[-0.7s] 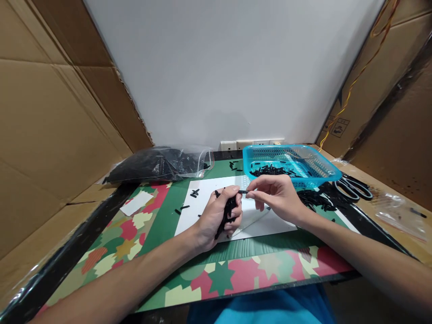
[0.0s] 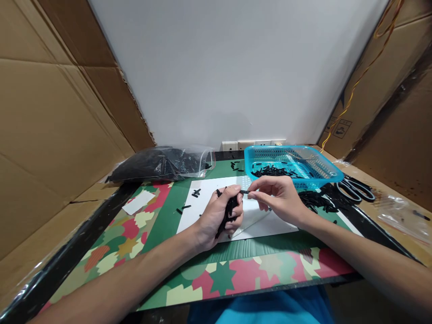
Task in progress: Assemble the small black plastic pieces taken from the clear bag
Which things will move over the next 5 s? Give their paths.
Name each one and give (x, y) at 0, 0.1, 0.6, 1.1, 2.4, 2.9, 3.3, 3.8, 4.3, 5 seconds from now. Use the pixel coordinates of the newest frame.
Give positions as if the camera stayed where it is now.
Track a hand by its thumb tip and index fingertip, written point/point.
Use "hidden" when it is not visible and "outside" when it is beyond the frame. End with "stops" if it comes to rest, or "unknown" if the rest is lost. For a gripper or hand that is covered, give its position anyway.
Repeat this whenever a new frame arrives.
small black plastic piece: (244, 192) (244, 192) (244, 193) (245, 193) (246, 196) (247, 191) (277, 161) hidden hidden hidden
small black plastic piece: hidden hidden hidden hidden hidden hidden hidden hidden (240, 207) (243, 194)
right hand: (247, 197)/(249, 196) (247, 196)/(250, 196) (248, 193)/(249, 198) (249, 194)/(250, 199) (252, 194)/(250, 200) (255, 189)/(254, 193) (278, 159)/(275, 160) (244, 222)/(237, 229) (241, 212)/(237, 210) (253, 196)/(246, 200)

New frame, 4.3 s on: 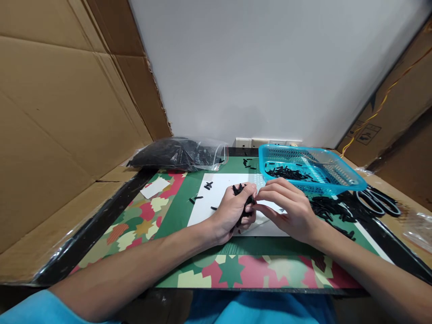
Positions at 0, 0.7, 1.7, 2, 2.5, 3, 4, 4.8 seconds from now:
small black plastic piece: (254, 202) (258, 189) (259, 191) (260, 190) (258, 188) (257, 187) (262, 190) hidden
left hand: (260, 182)/(251, 198) (255, 180)/(250, 193) (259, 181)/(253, 196) (258, 181)/(253, 196) (255, 180)/(252, 195) (255, 180)/(252, 195) (263, 182)/(256, 201) (253, 175)/(251, 192)
right hand: (255, 207)/(252, 204) (268, 192)/(261, 195) (269, 194)/(265, 195) (270, 193)/(266, 195) (267, 189)/(264, 193) (264, 187)/(263, 194) (268, 191)/(264, 197) (288, 204)/(303, 212)

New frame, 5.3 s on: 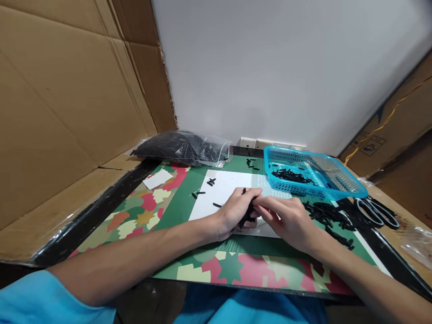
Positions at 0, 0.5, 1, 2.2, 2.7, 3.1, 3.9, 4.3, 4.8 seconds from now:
bunch of small black plastic pieces: (248, 214) (249, 205) (249, 206) (251, 204) (251, 203) (251, 204) (251, 209) (252, 211) (249, 208)
small black plastic piece: hidden (251, 223) (254, 251) stops
left hand: (266, 189)/(255, 206) (263, 186)/(258, 200) (265, 184)/(260, 199) (269, 183)/(261, 199) (268, 181)/(260, 197) (269, 183)/(260, 199) (271, 185)/(262, 204) (276, 187)/(261, 206) (270, 184)/(259, 202)
right hand: (261, 207)/(254, 209) (270, 195)/(268, 195) (274, 193)/(272, 194) (275, 189)/(273, 194) (276, 190)/(270, 189) (275, 193)/(273, 193) (274, 192)/(272, 194) (273, 193)/(273, 197) (276, 192)/(278, 193)

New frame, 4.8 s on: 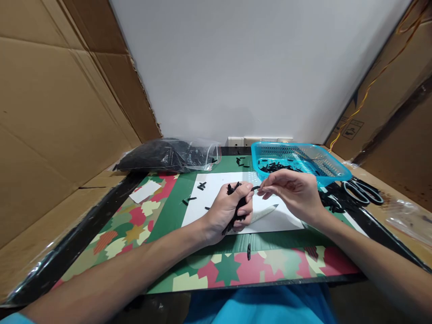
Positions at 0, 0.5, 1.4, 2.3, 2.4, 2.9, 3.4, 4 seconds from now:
left hand: (256, 182)/(248, 201) (258, 183)/(248, 203) (261, 187)/(247, 205) (257, 183)/(245, 202) (258, 184)/(245, 203) (262, 188)/(246, 208) (256, 185)/(245, 203) (260, 187)/(245, 206)
right hand: (263, 189)/(266, 189) (262, 190)/(262, 191) (265, 191)/(264, 198) (262, 192)/(262, 193) (262, 192)/(261, 193) (262, 192)/(265, 198) (265, 190)/(266, 191) (263, 192)/(264, 196)

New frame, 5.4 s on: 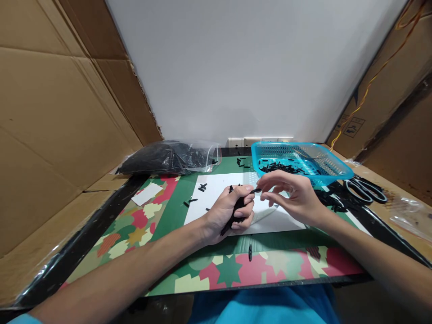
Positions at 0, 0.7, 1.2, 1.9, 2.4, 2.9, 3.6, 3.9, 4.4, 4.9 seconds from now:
small black plastic piece: (257, 190) (257, 190) (257, 192) (281, 158) hidden hidden hidden hidden hidden hidden
small black plastic piece: (250, 253) (250, 253) (250, 253) (250, 253) (250, 254) (259, 201) (259, 191) stops
left hand: (256, 186)/(244, 203) (256, 185)/(247, 203) (256, 187)/(248, 204) (255, 184)/(249, 201) (246, 178)/(241, 192) (254, 183)/(246, 199) (259, 187)/(249, 205) stops
right hand: (261, 194)/(258, 188) (263, 192)/(263, 193) (260, 194)/(262, 195) (284, 160)/(283, 160) (251, 255)/(248, 255) (261, 203)/(262, 205) (261, 195)/(260, 196) (262, 195)/(261, 195) (263, 198)/(261, 196) (263, 194)/(265, 194)

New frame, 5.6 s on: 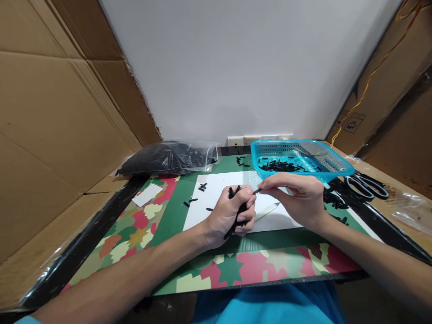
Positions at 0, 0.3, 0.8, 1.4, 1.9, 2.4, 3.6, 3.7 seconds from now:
left hand: (259, 187)/(247, 207) (258, 188)/(246, 206) (250, 184)/(242, 202) (252, 186)/(244, 203) (252, 185)/(244, 203) (253, 185)/(244, 202) (259, 183)/(251, 213) (259, 183)/(251, 214)
right hand: (264, 188)/(263, 193) (266, 188)/(264, 197) (262, 190)/(260, 188) (262, 191)/(261, 195) (262, 194)/(261, 193) (262, 195)/(261, 193) (258, 195)/(254, 194) (257, 197)/(253, 193)

